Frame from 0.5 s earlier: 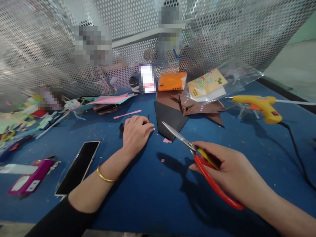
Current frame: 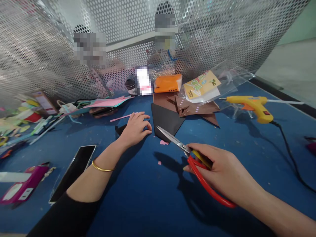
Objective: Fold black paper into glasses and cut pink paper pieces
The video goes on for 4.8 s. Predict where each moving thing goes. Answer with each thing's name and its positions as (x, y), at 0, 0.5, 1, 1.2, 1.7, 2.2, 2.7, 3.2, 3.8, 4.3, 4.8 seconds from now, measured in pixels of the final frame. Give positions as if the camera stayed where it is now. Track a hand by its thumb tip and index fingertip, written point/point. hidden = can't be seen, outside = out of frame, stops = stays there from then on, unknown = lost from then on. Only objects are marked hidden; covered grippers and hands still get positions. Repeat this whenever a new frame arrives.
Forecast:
red and yellow handled scissors: (191, 153) (190, 152) (189, 152) (189, 153) (199, 145) (187, 147) (188, 146) (188, 148) (188, 150) (184, 162) (182, 164)
small pink paper piece: (150, 132) (150, 132) (154, 135) (156, 137) (162, 143) (174, 162) (175, 162) (176, 162) (178, 166) (150, 144) (148, 144)
left hand: (150, 130)/(149, 131) (149, 130)/(150, 132) (151, 132)/(150, 137) (152, 133)/(149, 140) (162, 144)/(163, 146) (174, 161)/(175, 163) (174, 159)/(176, 163) (175, 160)/(177, 164) (179, 165)/(179, 170) (149, 143)/(150, 145) (148, 143)/(151, 146)
right hand: (187, 164)/(183, 151) (188, 163)/(183, 151) (189, 162)/(185, 157) (188, 162)/(185, 157) (188, 161)/(186, 143) (172, 164)/(177, 147) (177, 165)/(178, 146) (177, 163)/(178, 147) (177, 166)/(177, 151) (177, 182)/(176, 156) (179, 177)/(173, 155)

